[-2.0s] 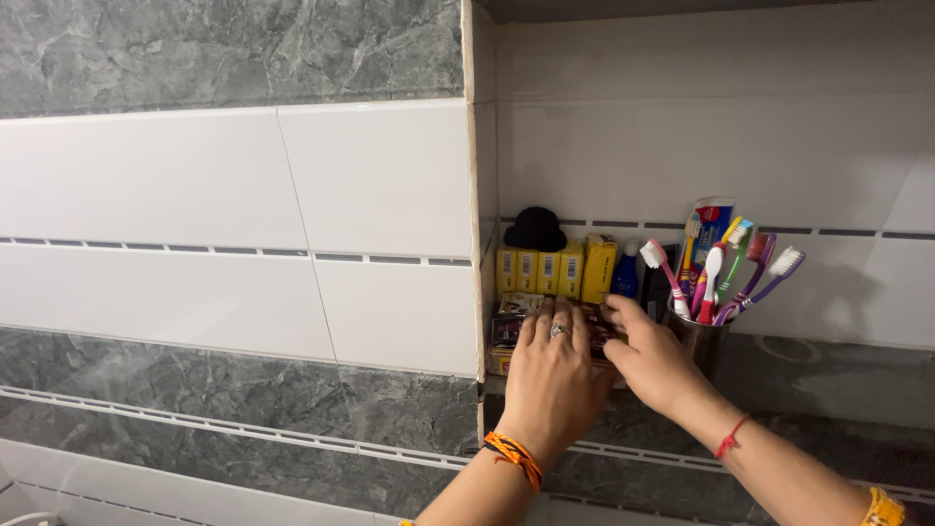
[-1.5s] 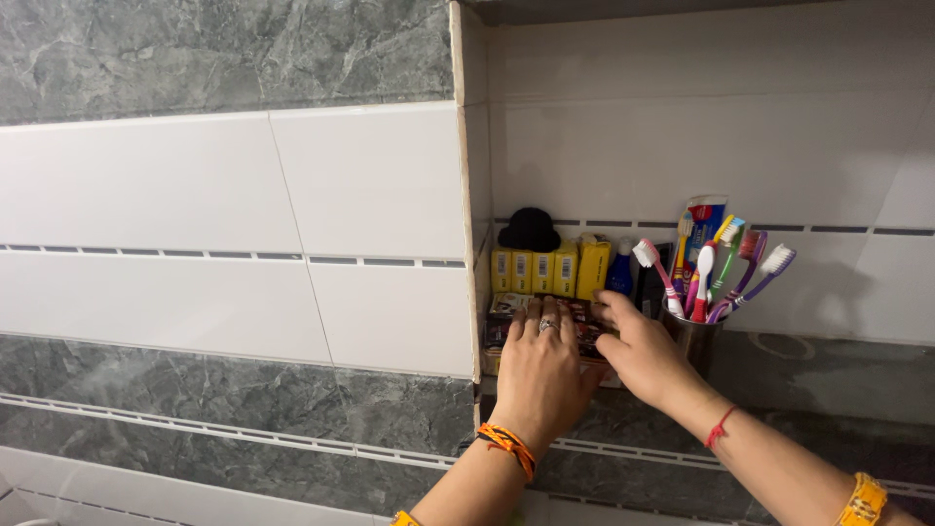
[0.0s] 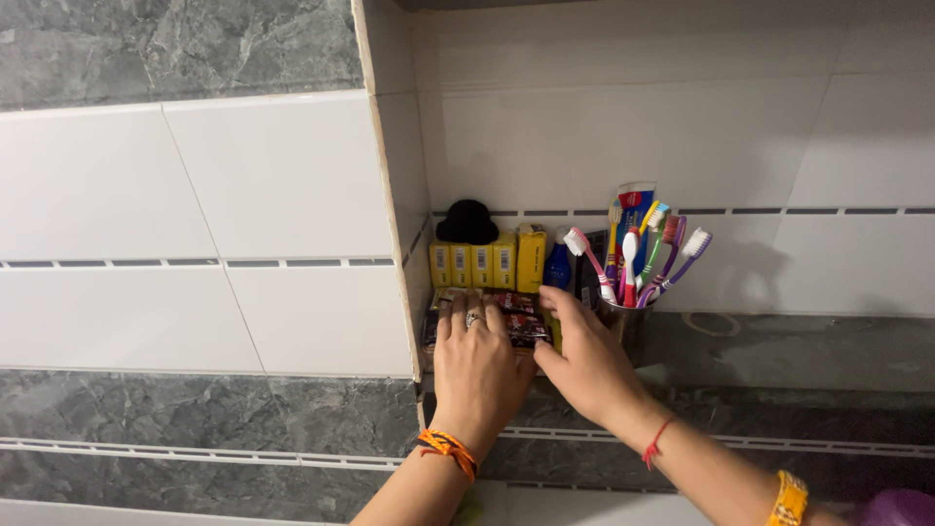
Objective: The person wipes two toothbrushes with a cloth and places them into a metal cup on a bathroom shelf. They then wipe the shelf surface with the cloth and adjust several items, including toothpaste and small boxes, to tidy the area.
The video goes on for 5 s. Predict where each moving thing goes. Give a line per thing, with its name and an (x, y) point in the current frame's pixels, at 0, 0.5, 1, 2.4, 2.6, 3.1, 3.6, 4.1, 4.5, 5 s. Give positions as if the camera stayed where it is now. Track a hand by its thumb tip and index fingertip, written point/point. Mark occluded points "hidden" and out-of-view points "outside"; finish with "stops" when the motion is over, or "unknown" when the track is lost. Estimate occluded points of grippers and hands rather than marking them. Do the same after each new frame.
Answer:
left hand: (530, 352)/(482, 296) (532, 350)/(489, 292) (528, 354)/(489, 290) (472, 358)/(466, 318) (477, 375)/(464, 323) (454, 380)/(449, 330) (461, 379)/(456, 325) (488, 381)/(492, 321) (501, 371)/(498, 313) (503, 363)/(499, 317)
right hand: (540, 342)/(547, 290) (544, 338)/(543, 289) (546, 340)/(556, 292) (535, 371)/(526, 344) (529, 373)/(519, 340) (497, 380)/(487, 344) (527, 381)/(519, 345) (552, 391)/(549, 351) (550, 369)/(561, 334) (547, 346)/(560, 306)

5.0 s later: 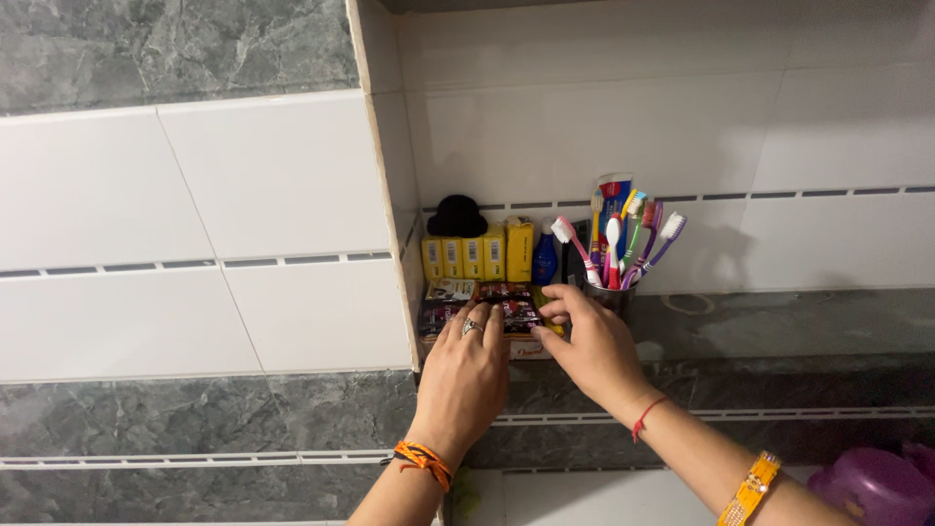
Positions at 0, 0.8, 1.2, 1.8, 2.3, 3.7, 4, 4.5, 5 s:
bunch of dark sachets: (481, 311) (480, 309) (503, 336) stops
left hand: (498, 347)/(492, 303) (496, 349)/(493, 305) (525, 359)/(507, 295) (593, 369)/(569, 300) (669, 430)/(647, 326) (525, 442)/(488, 350) (533, 424)/(499, 342) (542, 423)/(505, 339) (543, 424)/(505, 337)
right hand: (537, 329)/(548, 291) (534, 326)/(546, 291) (559, 366)/(561, 322) (639, 393)/(631, 340) (733, 429)/(733, 343) (592, 444)/(594, 363) (587, 428)/(590, 346) (591, 425)/(595, 343) (597, 426)/(603, 341)

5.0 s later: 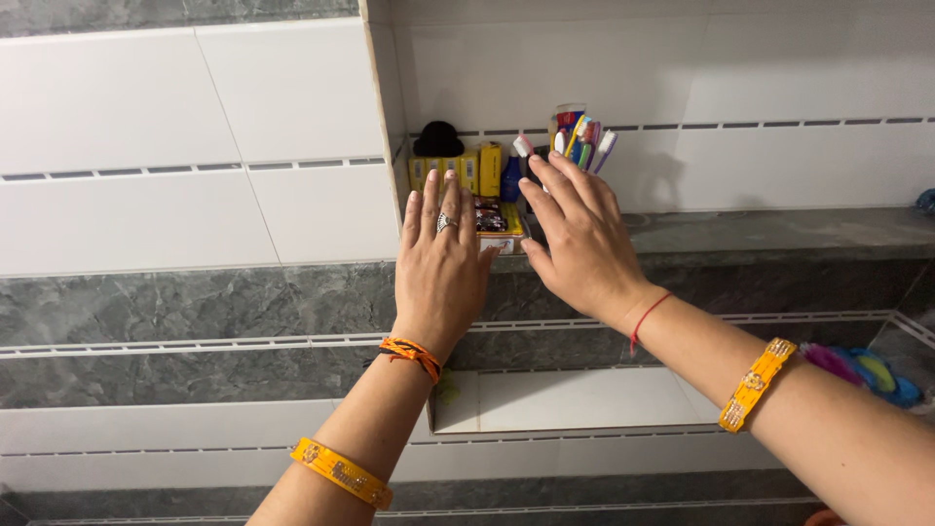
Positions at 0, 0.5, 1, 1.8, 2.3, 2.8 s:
left hand: (491, 250)/(464, 188) (494, 248)/(466, 185) (498, 248)/(466, 180) (509, 235)/(473, 159) (504, 227)/(470, 151) (505, 239)/(466, 167)
right hand: (525, 245)/(526, 182) (529, 245)/(529, 178) (530, 242)/(530, 175) (540, 236)/(538, 166) (551, 226)/(548, 155) (550, 235)/(551, 159)

